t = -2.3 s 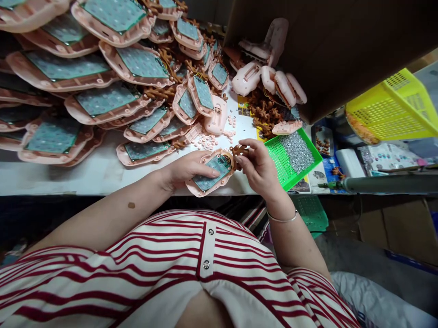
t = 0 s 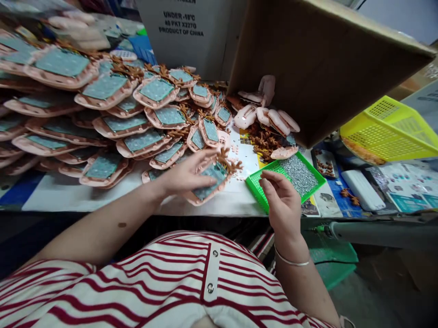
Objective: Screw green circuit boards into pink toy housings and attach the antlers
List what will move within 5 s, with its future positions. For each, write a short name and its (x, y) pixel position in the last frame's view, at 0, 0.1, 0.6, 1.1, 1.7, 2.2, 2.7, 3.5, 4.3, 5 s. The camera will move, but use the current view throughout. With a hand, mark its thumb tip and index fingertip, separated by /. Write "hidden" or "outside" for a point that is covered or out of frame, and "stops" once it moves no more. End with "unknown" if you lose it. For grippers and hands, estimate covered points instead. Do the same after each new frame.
pink toy housing with circuit board: (209, 179) (205, 148) (195, 134) (185, 121) stops
brown toy antlers: (229, 162) (220, 132) hidden hidden hidden hidden hidden hidden hidden hidden
pink toy housing: (284, 152) (284, 152) (284, 152) (295, 139) (215, 181) (186, 203) (177, 191) (197, 182) (206, 200) (208, 204)
green circuit board: hidden hidden hidden hidden (237, 159) (242, 203) (213, 204) (213, 206) (220, 224) (224, 224)
small round black speaker: hidden hidden hidden hidden hidden hidden (219, 193) (239, 199) (211, 186) (221, 186)
left hand: (220, 179)/(220, 152) (214, 152)/(212, 126) (214, 119)/(209, 90) (233, 188)/(238, 179) (207, 147)/(237, 162) (173, 179)/(230, 193) (158, 172)/(210, 176) (193, 153)/(216, 166) (214, 169)/(224, 184) (214, 176)/(225, 188)
right hand: (261, 180)/(263, 171) (264, 184)/(263, 177) (275, 184)/(273, 178) (301, 142)/(300, 140) (217, 209)/(210, 205) (225, 182)/(212, 180) (219, 199)/(216, 181) (238, 214)/(239, 186) (218, 191)/(209, 182) (222, 191)/(220, 183)

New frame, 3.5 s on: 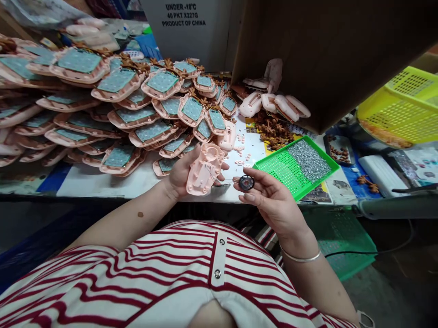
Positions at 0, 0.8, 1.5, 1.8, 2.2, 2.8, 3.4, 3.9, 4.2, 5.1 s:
pink toy housing: (205, 169) (214, 187) (215, 190) (219, 191) (211, 177) (214, 200) (216, 199) (215, 200) (218, 200) (220, 200)
green circuit board: (220, 190) (228, 208) (232, 208) (235, 203) (229, 190) (241, 171) (243, 165) (246, 175) (249, 180) (240, 169)
small round black speaker: (246, 182) (218, 172) (227, 172) (231, 174) (213, 160) (224, 183) (224, 180) (225, 181) stops
left hand: (199, 140)/(222, 153) (220, 156)/(231, 171) (220, 162)/(232, 174) (228, 165)/(236, 179) (224, 158)/(224, 160) (232, 180)/(230, 185) (233, 187)/(233, 188) (234, 186)/(231, 191) (236, 186)/(233, 191) (231, 191)/(233, 189)
right hand: (244, 196)/(245, 169) (225, 177)/(216, 168) (229, 176)/(227, 169) (230, 176)/(233, 168) (218, 197)/(227, 160) (241, 167)/(238, 166) (244, 156)/(248, 162) (248, 185)/(245, 179) (248, 181)/(255, 178) (235, 171)/(233, 153)

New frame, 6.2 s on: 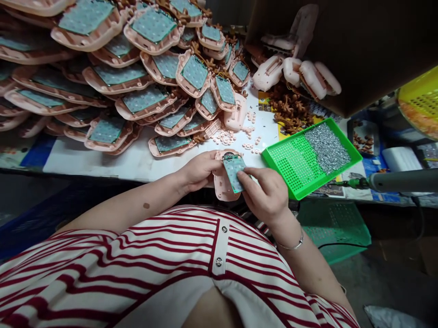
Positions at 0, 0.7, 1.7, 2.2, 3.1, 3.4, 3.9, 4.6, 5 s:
pink toy housing: (225, 178) (228, 175) (227, 175) (224, 171) (223, 174) (222, 175) (221, 173) (223, 168) (225, 169)
green circuit board: (235, 173) (232, 175) (239, 171) (243, 167) (224, 177) (223, 176) (222, 175) (224, 168) (225, 170)
left hand: (233, 169)/(239, 162) (235, 166)/(241, 156) (221, 176)/(234, 162) (220, 170)/(228, 161) (235, 165)/(237, 161) (234, 165)/(237, 161) (230, 168)/(236, 156) (234, 172)/(238, 153) (238, 174)/(240, 157)
right hand: (244, 180)/(236, 172) (236, 183)/(231, 178) (242, 178)/(237, 172) (243, 170)/(240, 166) (220, 196)/(228, 168) (217, 193)/(226, 157) (213, 190)/(225, 157) (227, 174)/(230, 151) (246, 179)/(251, 154)

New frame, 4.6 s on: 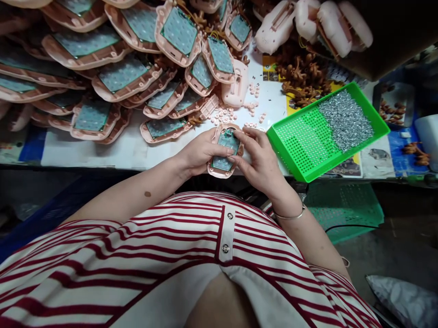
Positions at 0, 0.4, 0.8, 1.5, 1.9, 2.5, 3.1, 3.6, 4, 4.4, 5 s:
pink toy housing: (224, 151) (227, 153) (259, 169) (260, 166) (261, 165) (259, 163) (259, 164) (259, 164) (259, 165) (259, 165) (248, 144)
green circuit board: (225, 151) (227, 154) (259, 171) (260, 167) (261, 166) (260, 164) (260, 165) (260, 165) (259, 166) (260, 165) (248, 144)
left hand: (237, 155)/(240, 133) (241, 157)/(243, 138) (272, 177)/(276, 160) (275, 171)/(277, 156) (277, 170)/(278, 155) (274, 168)/(275, 152) (270, 169)/(273, 153) (270, 169)/(272, 156) (272, 169)/(276, 154) (274, 169)/(275, 154) (261, 148)/(260, 132)
right hand: (230, 158)/(232, 132) (250, 162)/(256, 133) outside (371, 91)/(381, 57) (355, 100)/(366, 65) (350, 125)/(378, 60) (328, 124)/(369, 79) (314, 122)/(345, 92) (380, 101)/(400, 76) (350, 104)/(368, 90) (385, 107)/(419, 84)

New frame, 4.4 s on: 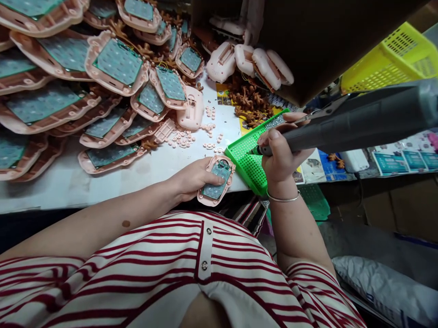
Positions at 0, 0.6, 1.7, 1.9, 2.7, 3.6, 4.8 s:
pink toy housing: (216, 180) (204, 161) (203, 161) (203, 161) (203, 162) (200, 165) (200, 161)
green circuit board: (217, 180) (204, 161) (203, 161) (203, 161) (203, 162) (200, 165) (200, 161)
gray electric screwdriver: (352, 123) (323, 157) (299, 189) (306, 183) hidden hidden hidden
left hand: (228, 184)/(231, 169) (215, 165)/(215, 149) (215, 163)/(215, 146) (213, 164)/(214, 147) (214, 163)/(215, 147) (210, 166)/(209, 150) (209, 161)/(207, 145)
right hand: (272, 130)/(283, 119) (286, 138)/(304, 122) (225, 186)/(239, 152) (221, 178)/(229, 151) unknown

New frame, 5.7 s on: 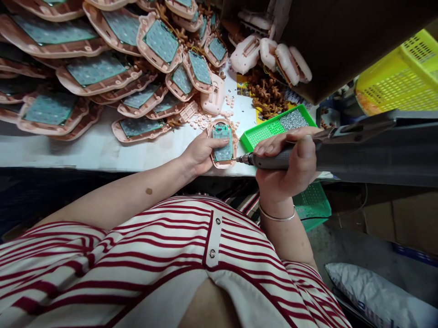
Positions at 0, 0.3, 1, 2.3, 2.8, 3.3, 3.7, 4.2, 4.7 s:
gray electric screwdriver: (352, 153) (353, 153) (354, 152) (370, 146) (370, 148) (369, 150) (367, 147) (366, 143) (367, 141)
left hand: (233, 141)/(233, 129) (233, 142)/(232, 129) (233, 140)/(230, 129) (231, 147)/(232, 134) (232, 148)/(235, 134) (235, 149)/(234, 131) (236, 148)/(234, 130) (234, 152)/(236, 133) (234, 153)/(235, 128)
right hand: (295, 137)/(282, 137) (299, 135)/(286, 133) (297, 137)/(285, 140) (322, 126)/(305, 125) (324, 131)/(304, 120) (313, 134)/(299, 126) (308, 129)/(290, 138) (311, 125)/(287, 136) (316, 119)/(294, 130)

